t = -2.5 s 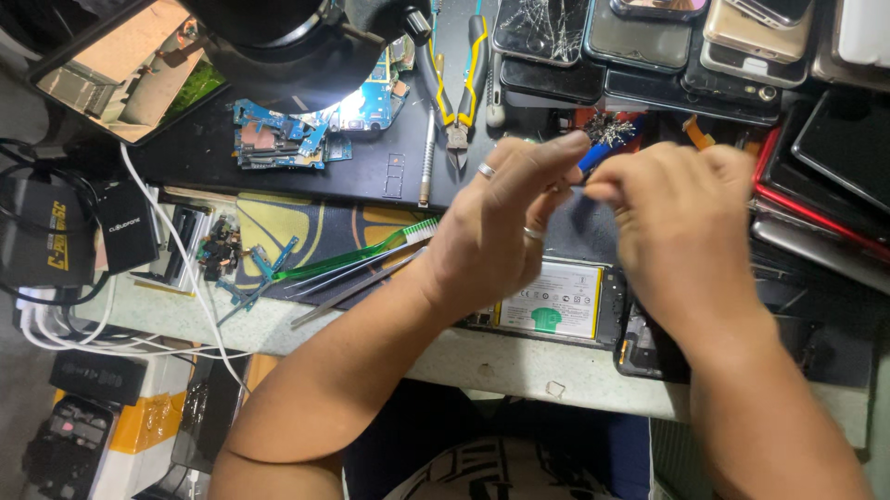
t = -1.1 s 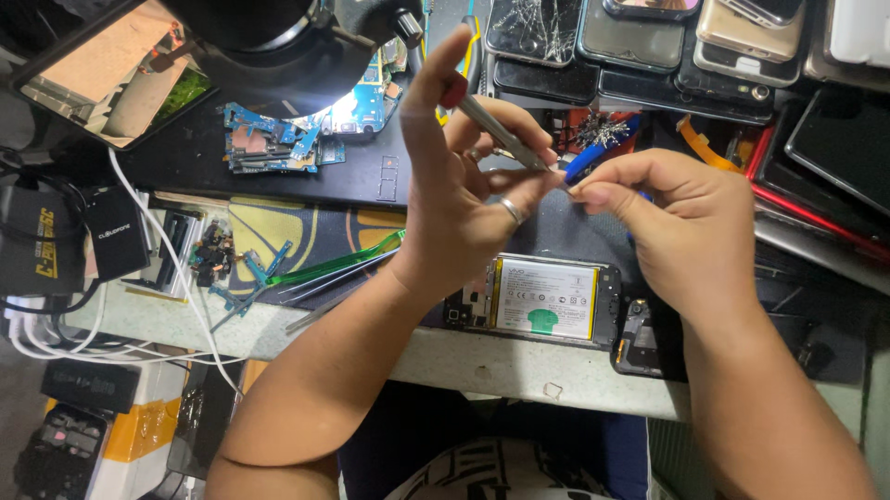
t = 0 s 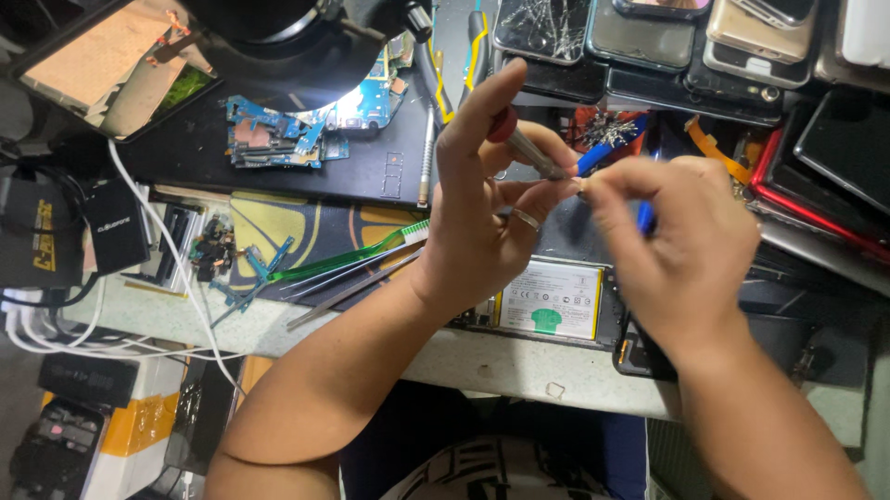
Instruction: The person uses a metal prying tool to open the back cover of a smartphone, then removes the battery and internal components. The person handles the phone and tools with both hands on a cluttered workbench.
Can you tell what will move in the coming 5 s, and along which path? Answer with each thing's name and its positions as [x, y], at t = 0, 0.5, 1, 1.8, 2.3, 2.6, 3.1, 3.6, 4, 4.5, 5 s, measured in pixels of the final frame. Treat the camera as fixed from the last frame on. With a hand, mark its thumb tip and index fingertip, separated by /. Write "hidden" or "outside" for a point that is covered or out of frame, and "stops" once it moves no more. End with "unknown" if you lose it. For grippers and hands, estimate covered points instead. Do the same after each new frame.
silver precision screwdriver with red cap: [530, 150] [517, 134] [544, 170] [486, 240] hidden hidden hidden [506, 242] [501, 241] [495, 240] [471, 227]
opened smartphone with exposed battery: [537, 300] [537, 300] [537, 300] [515, 298] stops
left hand: [571, 190]/[501, 78] [571, 172]/[484, 68] [567, 200]/[534, 122] [489, 249]/[480, 210] [482, 261]/[501, 222] [491, 260]/[521, 222] [507, 256]/[507, 222] [500, 251]/[500, 220] [509, 260]/[502, 214] [505, 261]/[502, 211] [499, 255]/[447, 189]
right hand: [591, 184]/[610, 180] [626, 137]/[648, 121] [588, 199]/[586, 190] [527, 305]/[517, 257] [529, 305]/[520, 263] [527, 305]/[534, 268] [531, 308]/[518, 264] [527, 308]/[514, 267] [527, 309]/[516, 264] [528, 308]/[515, 263] [517, 292]/[504, 257]

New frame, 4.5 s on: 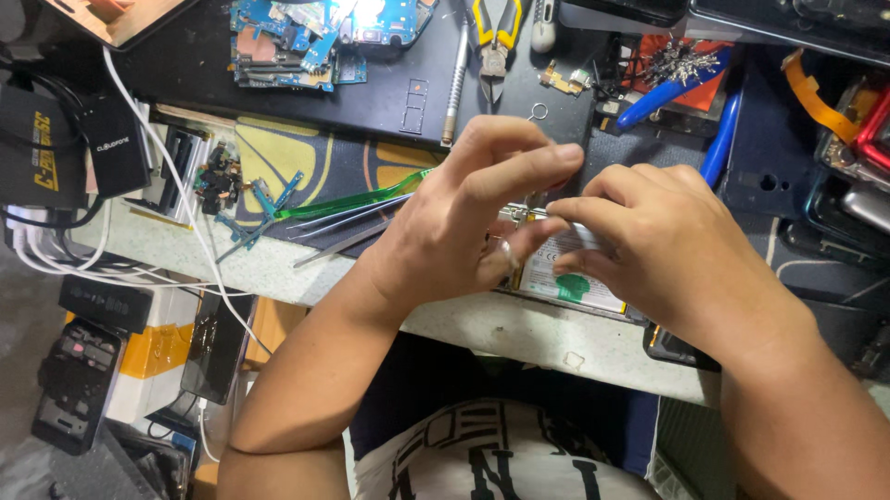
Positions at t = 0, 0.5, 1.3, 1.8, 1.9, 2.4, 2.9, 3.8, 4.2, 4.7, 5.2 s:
silver precision screwdriver with red cap: [540, 192] [512, 173] [496, 176] [515, 192] [518, 194] hidden hidden hidden hidden [498, 175] [471, 165]
left hand: [548, 218]/[558, 154] [542, 210]/[488, 121] [524, 202]/[468, 126] [520, 205]/[516, 159] [518, 207]/[517, 163] [538, 209]/[545, 162] [561, 217]/[552, 164] [537, 207]/[537, 161] [521, 200]/[528, 163] [535, 191]/[482, 121] [527, 203]/[434, 120]
right hand: [564, 272]/[555, 219] [555, 254]/[545, 211] [555, 301]/[549, 205] [561, 316]/[547, 204] [561, 315]/[550, 203] [561, 314]/[547, 215] [559, 316]/[555, 211] [556, 311]/[546, 209] [555, 299]/[553, 196] [551, 304]/[549, 194] [564, 226]/[572, 212]

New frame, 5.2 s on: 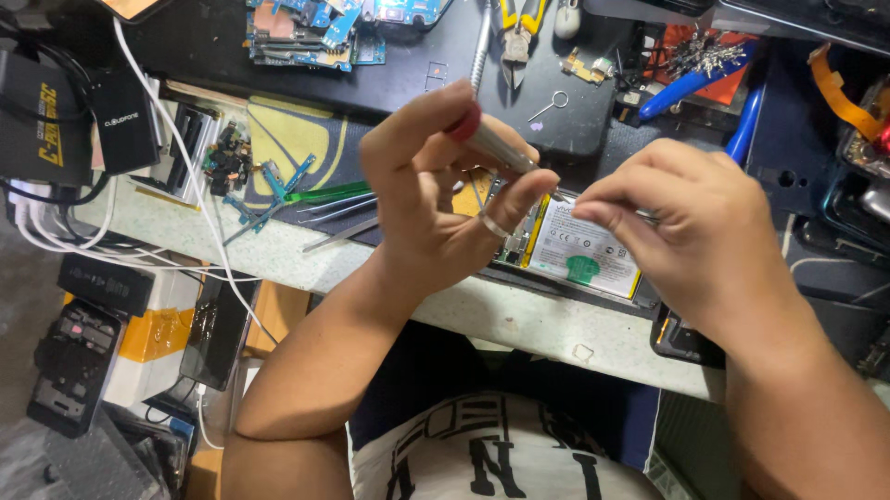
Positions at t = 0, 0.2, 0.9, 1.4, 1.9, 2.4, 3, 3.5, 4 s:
silver precision screwdriver with red cap: [496, 146] [527, 157] [533, 201] hidden hidden hidden [575, 217] hidden hidden
left hand: [549, 188]/[463, 96] [561, 194]/[494, 101] [543, 213]/[546, 158] [529, 223]/[555, 190] [512, 227]/[546, 192] [508, 235]/[577, 189] [540, 247]/[599, 217] [538, 242]/[556, 197] [550, 246]/[577, 200]
right hand: [580, 215]/[589, 201] [578, 203]/[577, 186] [608, 221]/[625, 153] [584, 250]/[592, 186] [586, 255]/[586, 193] [588, 255]/[593, 194] [587, 249]/[584, 202] [588, 259]/[594, 201] [587, 254]/[585, 199]

